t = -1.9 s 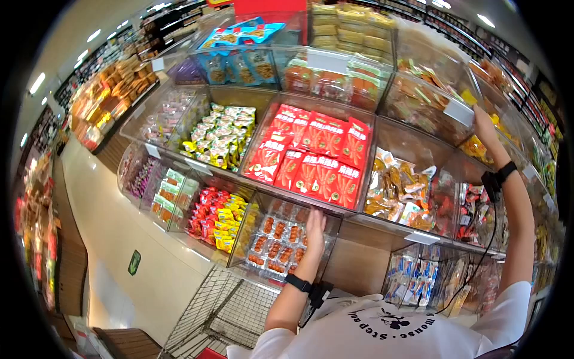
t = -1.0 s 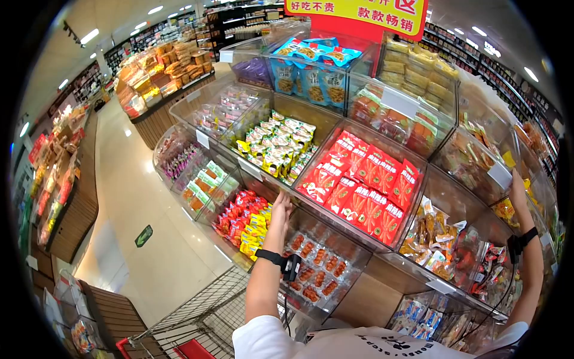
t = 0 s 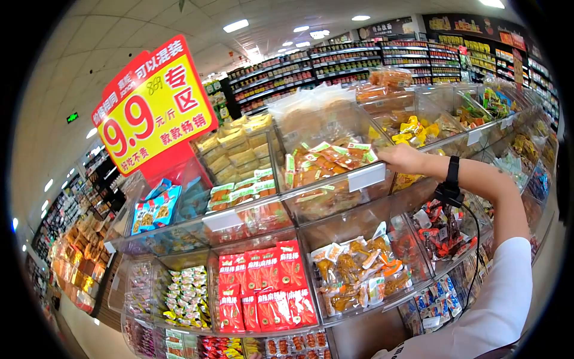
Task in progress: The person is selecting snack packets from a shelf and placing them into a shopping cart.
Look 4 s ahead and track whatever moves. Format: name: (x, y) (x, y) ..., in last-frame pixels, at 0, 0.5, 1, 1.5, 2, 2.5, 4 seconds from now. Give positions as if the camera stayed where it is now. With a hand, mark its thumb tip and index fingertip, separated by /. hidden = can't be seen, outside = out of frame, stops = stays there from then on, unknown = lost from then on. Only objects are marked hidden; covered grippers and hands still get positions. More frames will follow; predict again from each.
clear plastic bin of tofu snack packets: (330, 166) (330, 166) (330, 166) (328, 161) (329, 162) (330, 165) (353, 213)
left hand: outside/(257, 350) (253, 302)/(253, 292) (261, 202)/(262, 181) (307, 192)/(302, 188) (303, 182)/(299, 177) (304, 181)/(299, 175) (327, 277)/(328, 271)
right hand: (387, 167)/(386, 159) (451, 149)/(447, 136) (403, 158)/(395, 146) (376, 169)/(383, 163) (375, 152)/(380, 150) (374, 153)/(380, 149) (380, 128)/(378, 127)

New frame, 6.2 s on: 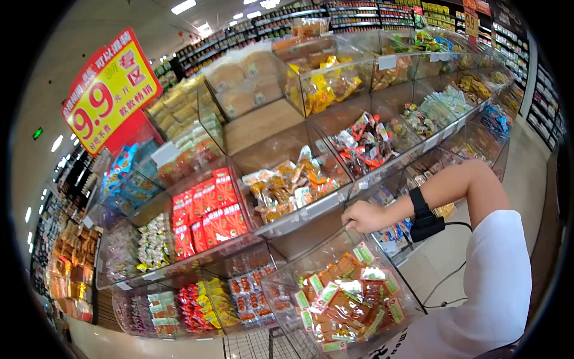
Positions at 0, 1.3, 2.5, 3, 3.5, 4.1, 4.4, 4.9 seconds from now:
wire shopping cart with red handle: (256, 346) (256, 346) (256, 346) (256, 346) (256, 346) outside outside outside

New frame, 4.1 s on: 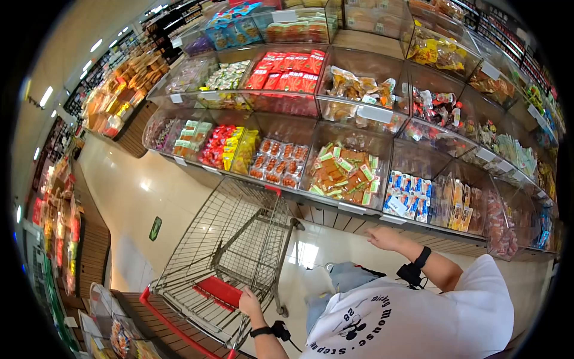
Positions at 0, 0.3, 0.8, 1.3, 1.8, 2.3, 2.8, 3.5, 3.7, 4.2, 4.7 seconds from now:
wire shopping cart with red handle: (229, 256) (224, 271) (230, 275) (234, 271) (228, 274) (231, 268) (227, 270) (249, 271) (249, 267) (242, 263) (242, 257)
left hand: (246, 288)/(249, 293) (255, 295)/(257, 298) (262, 296)/(261, 297) (263, 301)/(260, 298) (253, 319)/(254, 322) (256, 322)/(254, 327) (241, 329)/(238, 333) (272, 342)/(268, 344) (275, 338)/(272, 341) (266, 330)/(263, 333) (264, 327)/(261, 330)
right hand: (370, 241)/(368, 233) (372, 254)/(370, 256) (360, 274)/(358, 272) (347, 270)/(343, 264) (266, 264)/(274, 260) (271, 274)/(276, 266) (261, 286)/(268, 278) (297, 298)/(300, 290) (297, 292)/(299, 282) (286, 285)/(288, 274) (282, 272)/(280, 264)

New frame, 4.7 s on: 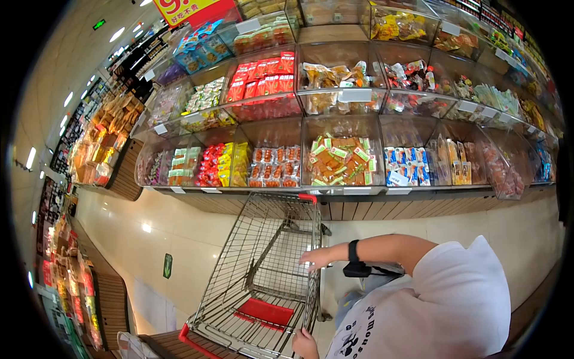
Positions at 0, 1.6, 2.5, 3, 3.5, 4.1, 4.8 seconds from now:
wire shopping cart with red handle: (262, 269) (282, 211) stops
brown tofu snack packet with green ends: hidden (329, 193) (291, 290) (293, 286) (272, 283) stops
left hand: (304, 330)/(301, 333) (227, 120)/(197, 122) (266, 290)/(267, 290) (283, 291)/(279, 290) (299, 225)/(297, 222) (324, 166)/(320, 161) (318, 165)/(311, 166)
right hand: (307, 270)/(302, 263) (328, 171)/(330, 167) (271, 284)/(266, 279) (280, 239)/(279, 239) (344, 160)/(345, 148) (349, 162)/(350, 165) (353, 140)/(362, 135)

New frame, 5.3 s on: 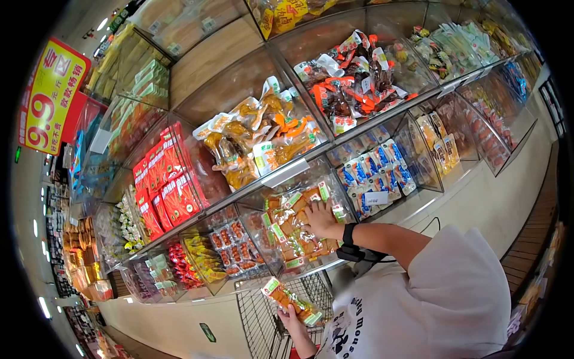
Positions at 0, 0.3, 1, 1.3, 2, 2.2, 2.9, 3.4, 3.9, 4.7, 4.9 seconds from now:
brown tofu snack packet with green ends: (291, 302) (292, 300) (293, 320) (296, 326) (311, 333) (310, 331) stops
brown tofu snack packet with green ends: hidden hidden hidden hidden hidden hidden (296, 260) (305, 246) (278, 305) (294, 333) (279, 338)
left hand: (291, 306)/(281, 303) (291, 304)/(282, 301) (287, 328)/(282, 326) (284, 342)/(280, 339) (297, 354)/(291, 357) (299, 344)/(294, 343) (280, 283)/(277, 276) (303, 244)/(304, 248) (288, 307)/(289, 308) (303, 330)/(299, 327) (280, 320)/(278, 313)
right hand: (307, 227)/(311, 209) (298, 212)/(305, 195) (304, 228)/(305, 203) (279, 306)/(270, 299) (291, 345)/(290, 336) (295, 331)/(297, 326) (297, 235)/(290, 222) (310, 256)/(314, 233) (293, 302)/(284, 294) (296, 321)/(294, 318) (283, 272)/(282, 265)

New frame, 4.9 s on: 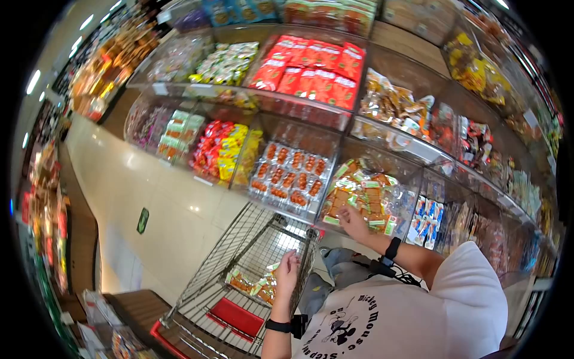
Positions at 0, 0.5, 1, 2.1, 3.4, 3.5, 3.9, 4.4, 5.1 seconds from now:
brown tofu snack packet with green ends: hidden (346, 208) (343, 206) (261, 276) (255, 280) (255, 280) (255, 280) (255, 280) hidden
brown tofu snack packet with green ends: hidden hidden hidden hidden (369, 210) (371, 212) (357, 221) (255, 283) (265, 273)
left hand: (294, 258)/(295, 252) (339, 206)/(332, 202) (335, 209)/(332, 206) (256, 298)/(241, 299) (350, 215)/(347, 212) (347, 215)/(345, 211) (332, 244)/(333, 238) (256, 288)/(249, 286) (293, 260)/(295, 255)
right hand: (339, 218)/(340, 212) (374, 204)/(383, 197) (367, 190)/(370, 189) (261, 286)/(261, 275) (369, 220)/(372, 206) (367, 222)/(368, 211) (357, 224)/(355, 207) (256, 277)/(261, 268) (351, 215)/(353, 207)

